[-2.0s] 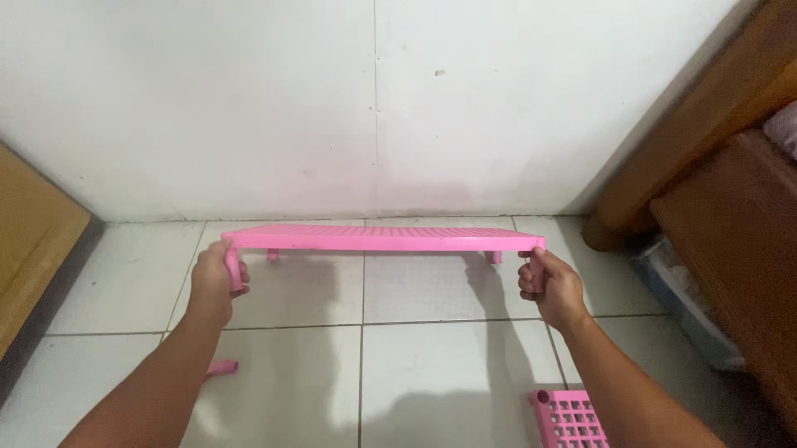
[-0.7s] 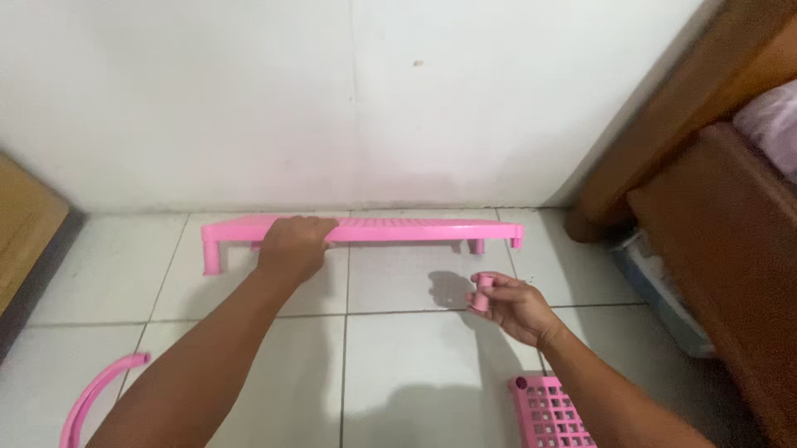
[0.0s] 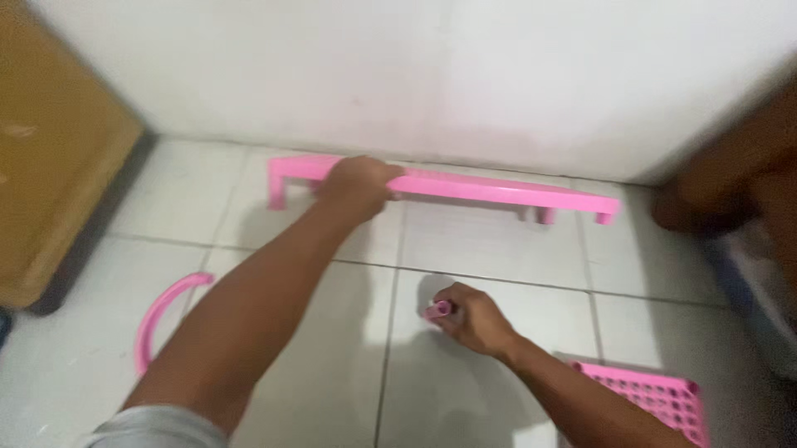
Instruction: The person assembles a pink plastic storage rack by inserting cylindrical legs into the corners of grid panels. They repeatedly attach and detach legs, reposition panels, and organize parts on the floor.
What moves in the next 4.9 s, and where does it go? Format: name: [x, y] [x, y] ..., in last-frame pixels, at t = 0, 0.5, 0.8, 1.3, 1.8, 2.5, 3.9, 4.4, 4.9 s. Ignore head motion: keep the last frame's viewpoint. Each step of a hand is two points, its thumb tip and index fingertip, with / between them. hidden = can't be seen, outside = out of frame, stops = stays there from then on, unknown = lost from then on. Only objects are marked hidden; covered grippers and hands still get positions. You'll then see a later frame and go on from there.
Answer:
pink plastic grid panel: [442, 185] [448, 194] [455, 191] [427, 177] [426, 186] [431, 166] [470, 205] [460, 215] [425, 220]
short pink cylindrical leg: [437, 311] [382, 308] [350, 307] [297, 304] stops
short pink cylindrical leg: [545, 215] [515, 217] [516, 217] [557, 209] [559, 228] hidden [630, 223] [560, 196] [301, 321]
short pink cylindrical leg: [276, 193] [270, 201] [272, 202] [271, 184] [262, 191] [245, 173] [305, 204] [332, 258] [312, 261]
left hand: [395, 197]/[400, 174] [389, 206]/[382, 184] [391, 208]/[382, 184] [395, 183]/[396, 165] [386, 174]/[397, 163] [402, 159]/[416, 162] [415, 216]/[421, 182] [314, 223]/[311, 196] [267, 339]/[269, 332]
right hand: [436, 321]/[438, 304] [286, 310]/[291, 297] [316, 303]/[320, 289] [570, 238]/[582, 228] [565, 205]/[548, 207] [595, 196]/[584, 180] [635, 225]/[612, 222] [549, 206]/[552, 196] [297, 332]/[299, 318]

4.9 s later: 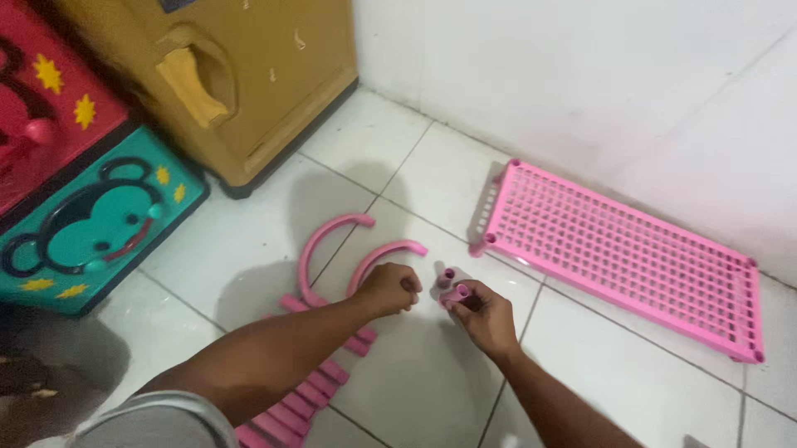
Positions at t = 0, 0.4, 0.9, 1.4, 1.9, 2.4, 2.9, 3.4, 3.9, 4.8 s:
pink plastic grid panel: [620, 255] [620, 255] [626, 240] [662, 233] [703, 230] [693, 240] [676, 238] [683, 255] [749, 274] [662, 243]
short pink cylindrical leg: [456, 295] [444, 293] [439, 299] stops
short pink cylindrical leg: [478, 248] [478, 248] [487, 239] [517, 211] [534, 202] [454, 319] [428, 319] [423, 322] stops
short pink cylindrical leg: [497, 180] [497, 180] [505, 170] [513, 153] [539, 128] [526, 144] [518, 148] [549, 170] [640, 179] [407, 353]
left hand: [415, 298]/[417, 292] [418, 280]/[422, 277] [489, 239]/[483, 224] [524, 182]/[540, 195] [536, 169]/[566, 189] [455, 320]/[461, 317] [433, 324]/[427, 310] [547, 157]/[560, 149] [689, 151]/[687, 181] [414, 369]/[414, 359]
right hand: [452, 304]/[454, 291] [438, 299]/[446, 288] [573, 245]/[560, 245] [627, 208]/[622, 209] [694, 187]/[686, 191] [689, 201]/[684, 207] [672, 213]/[666, 214] [738, 295]/[720, 278] outside [706, 282]/[697, 265]

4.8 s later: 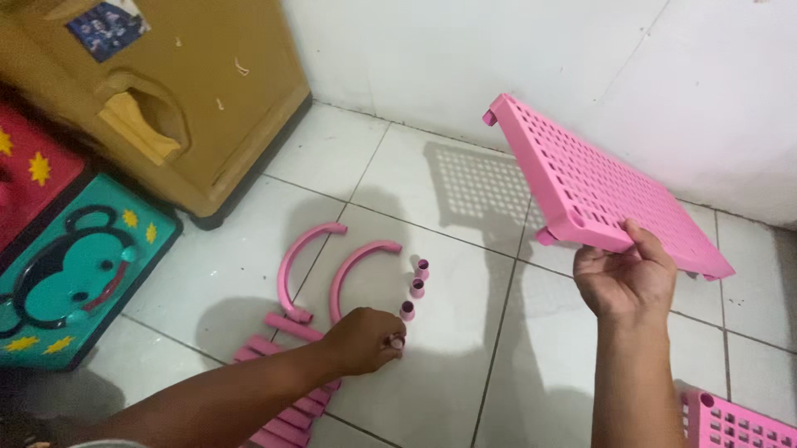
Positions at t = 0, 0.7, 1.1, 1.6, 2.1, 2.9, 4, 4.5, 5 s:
pink plastic grid panel: [598, 195] [606, 208] [618, 220] [632, 284] [540, 428] outside stops
left hand: [399, 352]/[397, 343] [399, 292]/[396, 278] [409, 267]/[407, 251] [492, 283]/[486, 266] outside outside unknown
right hand: [634, 221]/[626, 208] [549, 224]/[545, 224] [543, 244]/[539, 238] [644, 395]/[622, 359] outside outside unknown

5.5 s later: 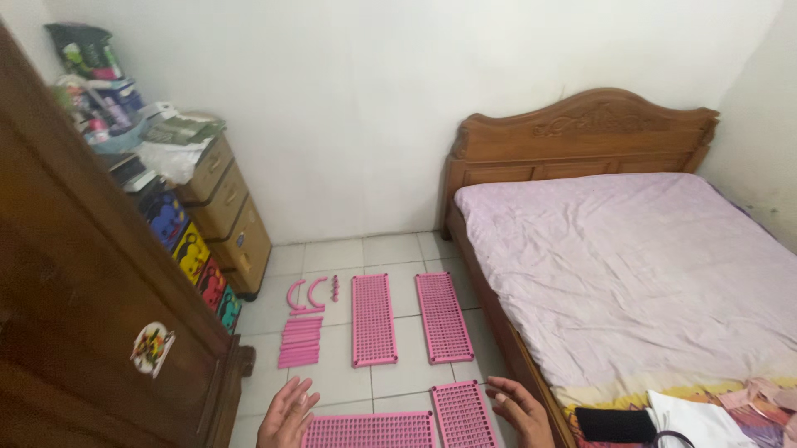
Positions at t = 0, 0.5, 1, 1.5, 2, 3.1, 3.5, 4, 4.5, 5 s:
pink plastic grid panel: [372, 319] [372, 319] [372, 319] [372, 319] [372, 319] [372, 319] [372, 319] [375, 309] [401, 236] [386, 230]
left hand: [301, 391]/[296, 380] [265, 404]/[267, 389] [286, 394]/[287, 382] [271, 373]/[274, 363] [263, 302]/[267, 300] [336, 227]/[333, 231] [347, 273]/[345, 276] [359, 297]/[353, 301] [359, 237]/[352, 233] [349, 230]/[344, 231]
right hand: [501, 397]/[493, 381] [493, 384]/[476, 377] [512, 398]/[495, 389] [480, 354]/[466, 350] [422, 284]/[413, 285] [392, 200]/[390, 205] [388, 250]/[387, 257] [385, 295]/[395, 293] [398, 245]/[398, 246] [393, 235]/[390, 238]

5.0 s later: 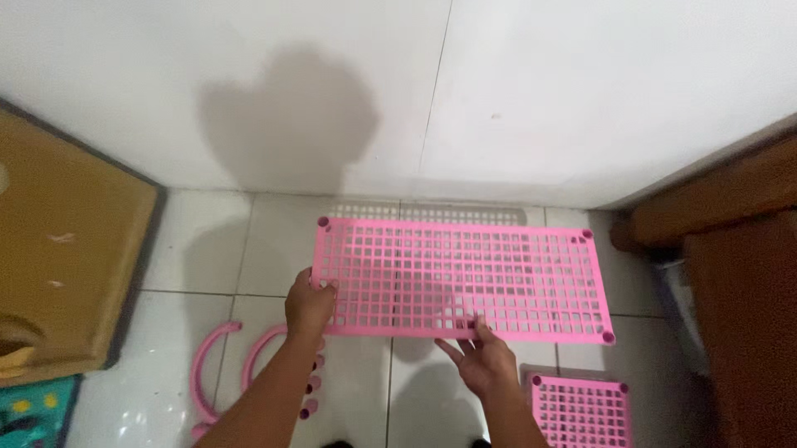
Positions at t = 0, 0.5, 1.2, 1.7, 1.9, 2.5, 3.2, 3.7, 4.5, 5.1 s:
pink plastic grid panel: [458, 280] [430, 264] [427, 270] [427, 270] [424, 266] [423, 271] [449, 270] [450, 271] [446, 269] [440, 270]
short pink cylindrical leg: [313, 350] [313, 350] [313, 350] [328, 339] [343, 323] [347, 309] [335, 289] [330, 284] [329, 271] [319, 314]
left hand: [335, 282]/[320, 271] [332, 272]/[327, 258] [288, 342]/[291, 334] [313, 316]/[312, 277] [323, 310]/[320, 271] [319, 306]/[321, 283] [334, 280]/[343, 263] [340, 289]/[346, 271] [332, 275]/[335, 265] [325, 277]/[331, 263]
right hand: [484, 320]/[468, 316] [441, 296]/[432, 299] [323, 365]/[316, 344] [317, 351]/[321, 342] [335, 335]/[337, 328] [340, 325]/[342, 317] [325, 291]/[326, 290] [320, 289]/[322, 292] [320, 291]/[325, 276] [332, 357]/[315, 328]

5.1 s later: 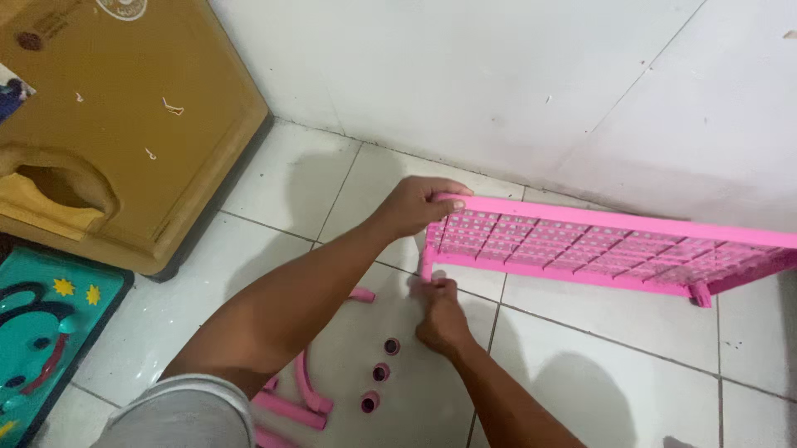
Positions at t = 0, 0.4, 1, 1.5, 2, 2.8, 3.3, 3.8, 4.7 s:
pink plastic grid panel: [604, 246] [592, 253] [600, 256] [598, 255] [600, 256] [596, 257] [566, 240] [538, 233] [550, 231]
short pink cylindrical leg: [427, 265] [420, 268] [424, 263] [419, 273] [423, 268] [420, 261] [418, 240] [466, 228] [532, 255]
short pink cylindrical leg: [391, 346] [391, 346] [440, 259] [427, 252] [432, 234] [425, 234] [414, 198] [447, 186] [514, 215]
short pink cylindrical leg: [381, 372] [381, 372] [381, 372] [381, 372] [381, 372] [384, 372] [571, 288] [668, 345] [734, 307]
left hand: [460, 209]/[467, 197] [454, 217]/[464, 206] [438, 193]/[453, 195] [440, 202]/[455, 202] [442, 203]/[458, 206] [450, 204]/[458, 191] [437, 190]/[448, 177] [646, 251]/[677, 228] [734, 259]/[743, 259]
right hand: [421, 329]/[409, 289] [408, 336]/[404, 283] [436, 260]/[428, 266] [427, 236]/[418, 254] [430, 221]/[422, 240] [379, 389]/[375, 370] [566, 304]/[561, 287] [660, 335]/[663, 354] [714, 308]/[714, 311]

